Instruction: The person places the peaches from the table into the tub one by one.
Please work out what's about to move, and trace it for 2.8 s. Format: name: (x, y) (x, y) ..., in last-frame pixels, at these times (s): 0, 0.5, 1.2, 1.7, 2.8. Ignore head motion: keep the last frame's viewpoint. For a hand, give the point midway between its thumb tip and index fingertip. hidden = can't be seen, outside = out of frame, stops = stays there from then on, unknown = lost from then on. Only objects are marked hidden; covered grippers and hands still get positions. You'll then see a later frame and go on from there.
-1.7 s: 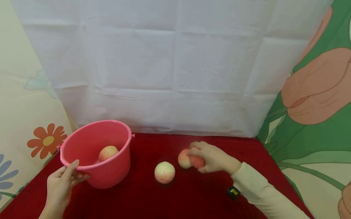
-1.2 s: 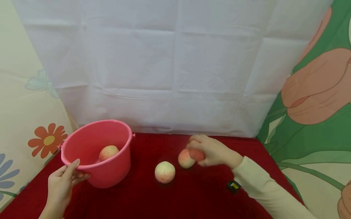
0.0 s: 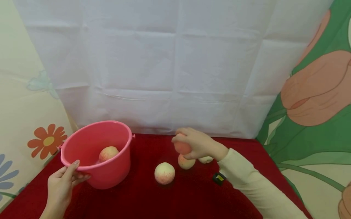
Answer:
reddish peach: (183, 146) (172, 143) (158, 140) (149, 137) (122, 132)
right hand: (180, 150) (169, 147) (154, 144) (145, 142) (116, 136)

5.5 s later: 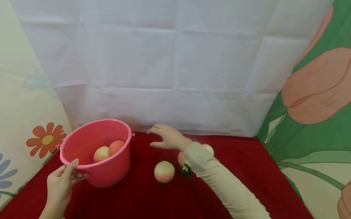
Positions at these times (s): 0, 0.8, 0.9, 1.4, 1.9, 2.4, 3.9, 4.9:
pale yellow peach: (207, 151) (207, 151) (207, 151) (207, 151) (207, 151) (207, 151) (204, 151) (204, 143)
right hand: (149, 140) (165, 144) (167, 144) (177, 145) (187, 149) (195, 154) (199, 156) (200, 147)

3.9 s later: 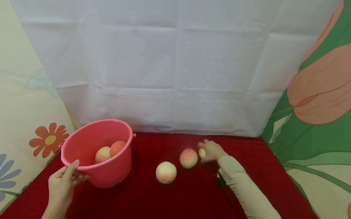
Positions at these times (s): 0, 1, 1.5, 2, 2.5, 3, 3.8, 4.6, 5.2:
pale yellow peach: (206, 152) (206, 144) (202, 141) (197, 138) (191, 136) (184, 135) (172, 134) (153, 133) (133, 133)
right hand: (202, 157) (202, 147) (199, 143) (194, 140) (188, 138) (180, 137) (169, 137) (149, 135) (129, 135)

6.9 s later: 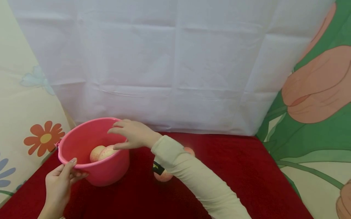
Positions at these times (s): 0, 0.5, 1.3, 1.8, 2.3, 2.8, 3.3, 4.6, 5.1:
yellow peach with pink blush: (163, 173) (163, 173) (163, 173) (163, 173) (163, 173) (163, 172) (163, 172) (162, 160) (160, 152)
right hand: (110, 142) (129, 145) (145, 157) (150, 167) (153, 176) (156, 180) (158, 181) (159, 165) (156, 157)

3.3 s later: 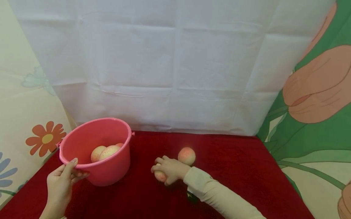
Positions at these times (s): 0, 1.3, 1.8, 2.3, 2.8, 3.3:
yellow peach with pink blush: (163, 172) (163, 160) (160, 153) (157, 143) (150, 138) (137, 133)
right hand: (159, 181) (159, 166) (156, 157) (153, 148) (145, 142) (132, 137)

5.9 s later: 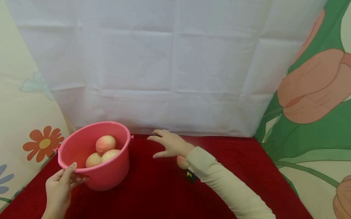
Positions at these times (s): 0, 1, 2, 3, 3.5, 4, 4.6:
pink and yellow peach: (184, 161) (184, 161) (184, 161) (184, 159) (182, 152) (180, 148) (175, 142)
right hand: (151, 149) (167, 153) (174, 159) (179, 162) (177, 155) (174, 149) (168, 143)

